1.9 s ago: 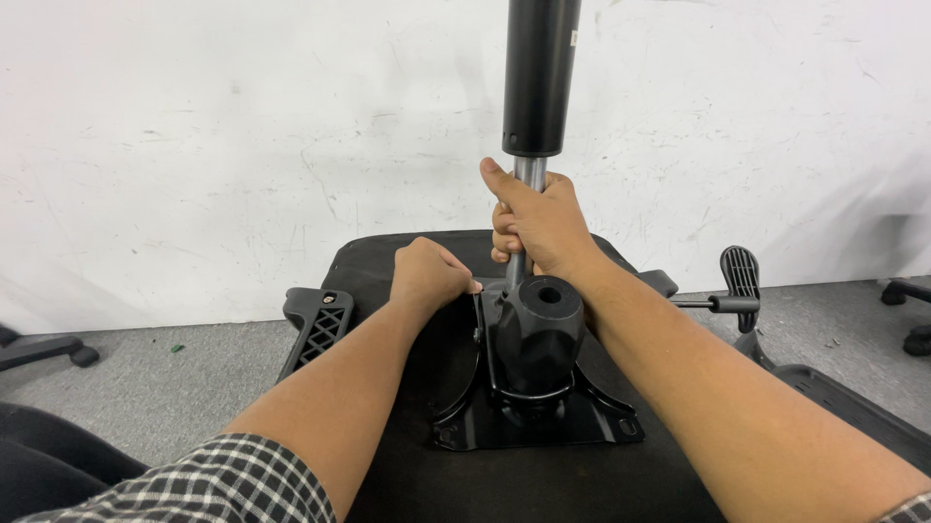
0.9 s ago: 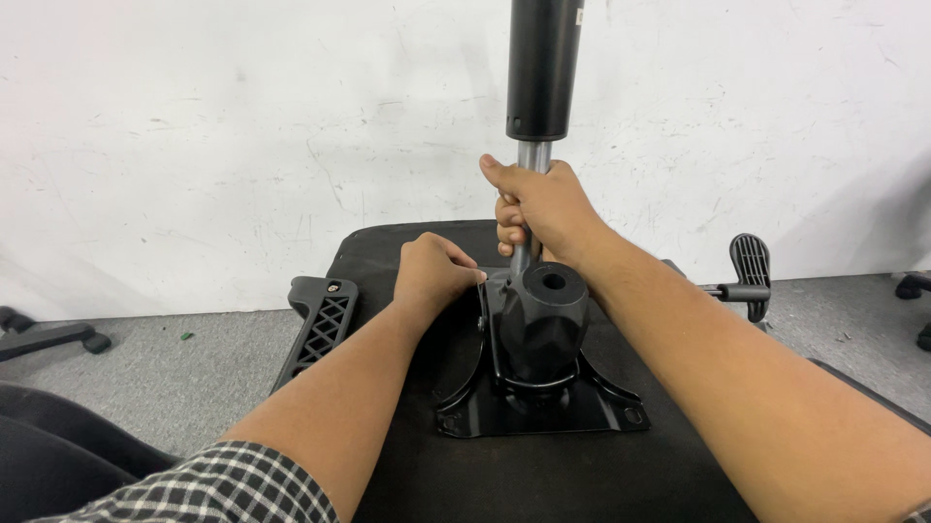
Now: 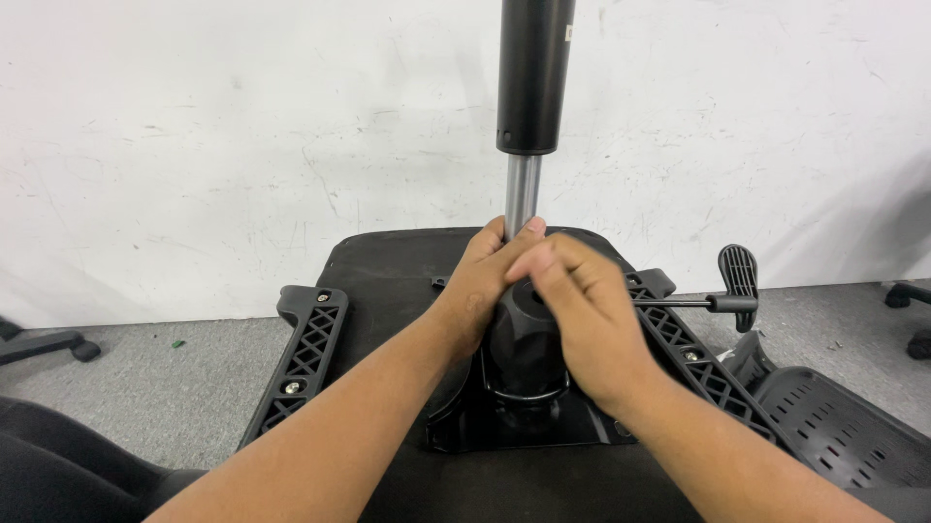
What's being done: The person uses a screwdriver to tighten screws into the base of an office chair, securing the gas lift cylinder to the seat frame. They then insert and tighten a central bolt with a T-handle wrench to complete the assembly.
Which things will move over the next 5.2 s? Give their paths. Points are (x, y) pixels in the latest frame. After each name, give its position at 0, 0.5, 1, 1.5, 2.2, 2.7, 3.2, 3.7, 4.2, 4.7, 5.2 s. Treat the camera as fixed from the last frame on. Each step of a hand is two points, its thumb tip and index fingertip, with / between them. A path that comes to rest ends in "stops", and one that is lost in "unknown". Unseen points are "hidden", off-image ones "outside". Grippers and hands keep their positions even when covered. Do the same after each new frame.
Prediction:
black tilt tension knob: (524, 323) (538, 322) (549, 314) (552, 316) (551, 316) (552, 313) (550, 312) (553, 317) (561, 312) (548, 318) (555, 317)
left hand: (538, 214)/(540, 247) (531, 219)/(541, 253) (529, 215)/(532, 260) (534, 207)/(521, 262) (555, 225)/(514, 244) (558, 224)/(531, 259) (551, 224)/(517, 244) (556, 223)/(521, 251) (563, 224)/(537, 257) stops
right hand: (526, 251)/(515, 293) (490, 346)/(502, 311) (513, 352)/(512, 315) (531, 362)/(515, 324) (520, 357)/(513, 314) (489, 341)/(517, 292) (493, 342)/(510, 299) (543, 382)/(515, 315) (489, 325)/(530, 288) (518, 376)/(510, 308) (513, 362)/(506, 304)

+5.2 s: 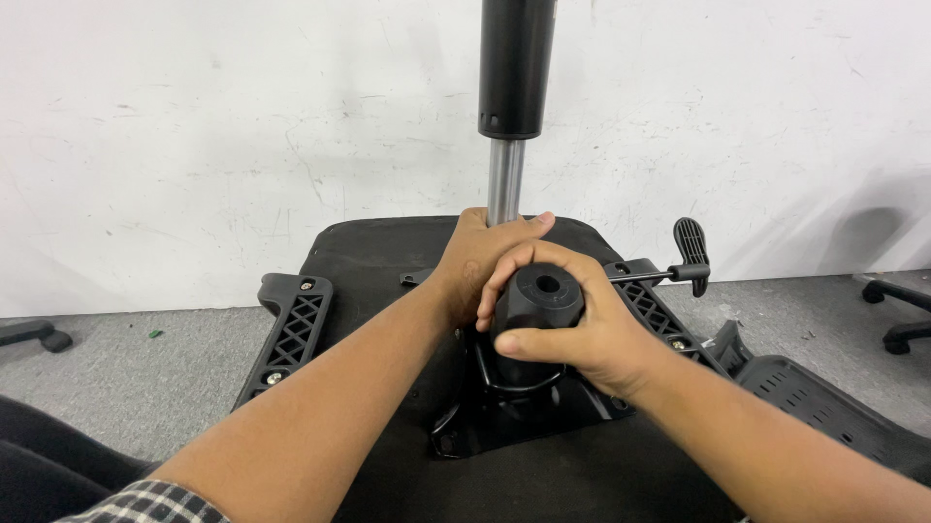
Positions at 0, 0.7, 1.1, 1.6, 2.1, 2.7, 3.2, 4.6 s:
black tilt tension knob: (541, 304) (534, 314) (530, 314) (513, 318) (523, 317) stops
gas lift cylinder with black mounting plate: (505, 179) (502, 186) (503, 183) (490, 192) (500, 188) stops
left hand: (547, 219)/(524, 250) (546, 211)/(499, 240) (541, 216)/(501, 241) (540, 220)/(507, 253) (546, 223)/(503, 243) (545, 229)/(518, 251) (536, 232)/(502, 245) (545, 231)/(506, 241)
right hand: (499, 348)/(493, 291) (498, 369)/(494, 312) (498, 365)/(482, 308) (469, 359)/(475, 313) (494, 363)/(479, 315) (486, 369)/(483, 318) (471, 350)/(476, 304) (463, 344)/(481, 305)

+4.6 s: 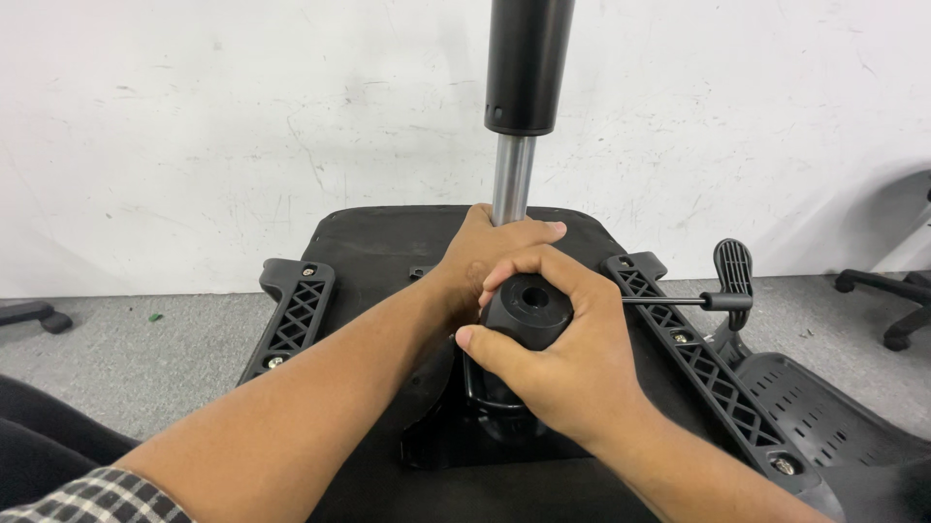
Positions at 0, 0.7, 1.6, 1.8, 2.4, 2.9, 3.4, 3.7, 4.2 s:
left hand: (554, 224)/(513, 233) (555, 226)/(525, 239) (559, 230)/(534, 257) (558, 226)/(535, 244) (555, 232)/(541, 265) (554, 226)/(526, 250) (557, 232)/(530, 258) (559, 234)/(531, 254) (549, 234)/(519, 252)
right hand: (468, 339)/(488, 300) (480, 352)/(480, 303) (496, 373)/(486, 324) (444, 332)/(483, 288) (515, 383)/(500, 330) (460, 334)/(477, 313) (495, 380)/(495, 339) (461, 337)/(486, 305) (507, 391)/(496, 335)

